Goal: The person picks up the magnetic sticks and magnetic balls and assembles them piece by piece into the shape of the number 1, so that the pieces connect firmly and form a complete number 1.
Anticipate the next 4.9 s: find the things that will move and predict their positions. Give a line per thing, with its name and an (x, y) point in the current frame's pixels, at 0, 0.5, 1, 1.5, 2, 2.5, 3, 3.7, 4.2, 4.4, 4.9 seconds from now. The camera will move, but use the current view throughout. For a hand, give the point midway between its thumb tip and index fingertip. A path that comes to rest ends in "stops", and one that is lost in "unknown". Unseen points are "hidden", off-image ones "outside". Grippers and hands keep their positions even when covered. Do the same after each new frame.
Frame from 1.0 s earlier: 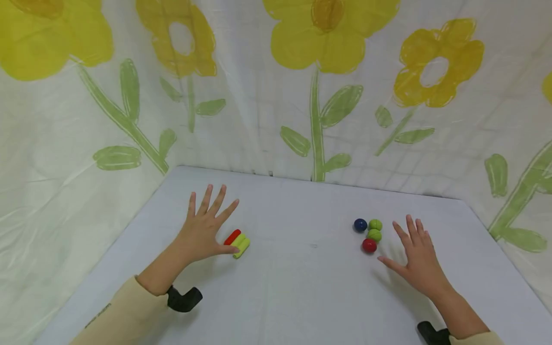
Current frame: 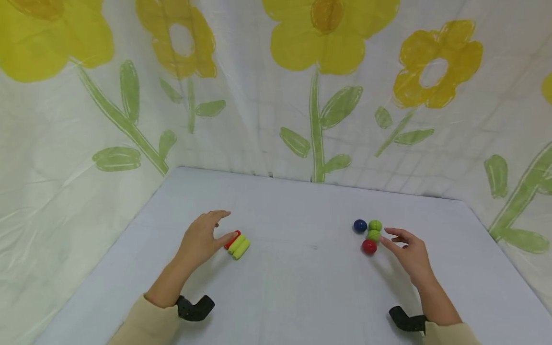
yellow magnetic stick: (241, 249) (241, 249) (241, 249) (243, 248) (243, 249) (244, 249) (245, 252) (251, 252) (265, 249) (273, 249) (288, 255)
left hand: (229, 225) (233, 236) (239, 246) (240, 250) (239, 252) (240, 252) (241, 255) (248, 254) (263, 251) (271, 251) (285, 254)
right hand: (380, 235) (374, 237) (372, 241) (371, 244) (369, 246) stops

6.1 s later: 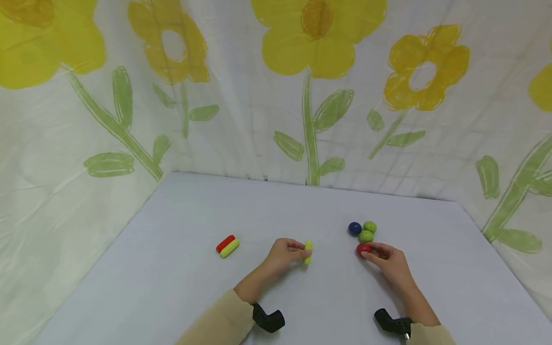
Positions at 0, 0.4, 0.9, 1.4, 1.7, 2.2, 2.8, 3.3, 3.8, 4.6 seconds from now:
red magnetic ball: (363, 250) (363, 250) (363, 250) (362, 250) (357, 247) (345, 240) (327, 228) (316, 229) (312, 231) (310, 238)
right hand: (362, 250) (361, 250) (361, 250) (361, 250) (356, 247) (343, 239) (324, 227) (314, 229) (310, 232) (308, 238)

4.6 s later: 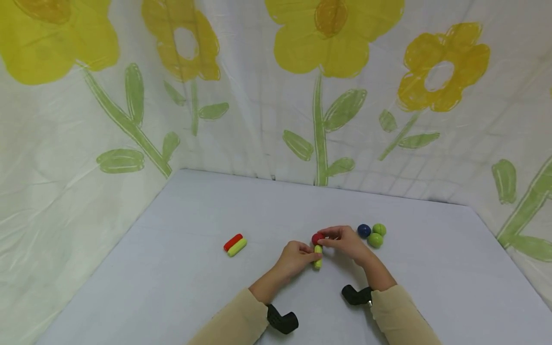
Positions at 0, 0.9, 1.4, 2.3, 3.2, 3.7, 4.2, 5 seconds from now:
right hand: (316, 239) (318, 238) (333, 231) (359, 225) (361, 229) (360, 232) stops

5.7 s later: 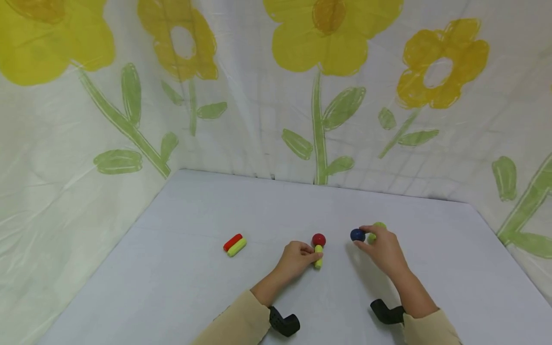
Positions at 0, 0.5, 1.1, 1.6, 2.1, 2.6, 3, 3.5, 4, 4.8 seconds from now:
blue magnetic ball: (357, 236) (354, 249) (343, 262) (333, 269) (327, 270) (323, 271) (320, 273) stops
left hand: (315, 257) (315, 257) (315, 257) (315, 257) (315, 257) (315, 257) (315, 257) (315, 257) (315, 257) (290, 234)
right hand: (355, 237) (351, 250) (339, 262) (329, 270) (323, 272) (319, 274) stops

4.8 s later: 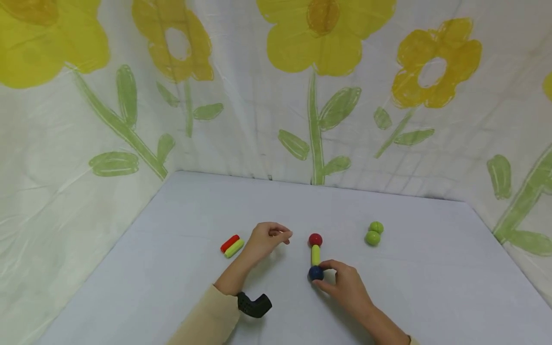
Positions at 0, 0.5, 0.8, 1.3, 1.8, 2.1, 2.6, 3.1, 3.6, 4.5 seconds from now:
red magnetic stick: (229, 243) (229, 243) (229, 243) (229, 243) (229, 243) (230, 243) (229, 244) (229, 244) (229, 234) (277, 240)
left hand: (287, 234) (257, 223) (238, 226) (225, 234) (227, 243) (226, 245) (226, 245) (225, 246) (225, 236) (274, 242)

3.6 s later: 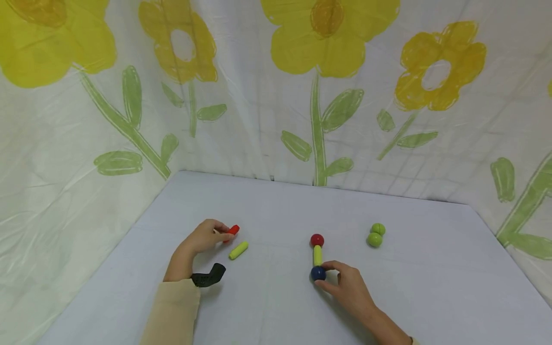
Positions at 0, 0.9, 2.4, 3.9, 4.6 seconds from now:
yellow magnetic stick: (317, 256) (318, 249) (317, 244) stops
red magnetic ball: (317, 241) (317, 235) (318, 230) stops
blue magnetic ball: (318, 274) (318, 266) (317, 260) stops
red magnetic stick: (231, 234) (279, 240) (303, 273) (312, 277) (316, 279)
left hand: (227, 236) (276, 243) (300, 275) (310, 279) (313, 282)
right hand: (315, 276) (315, 268) (315, 257) stops

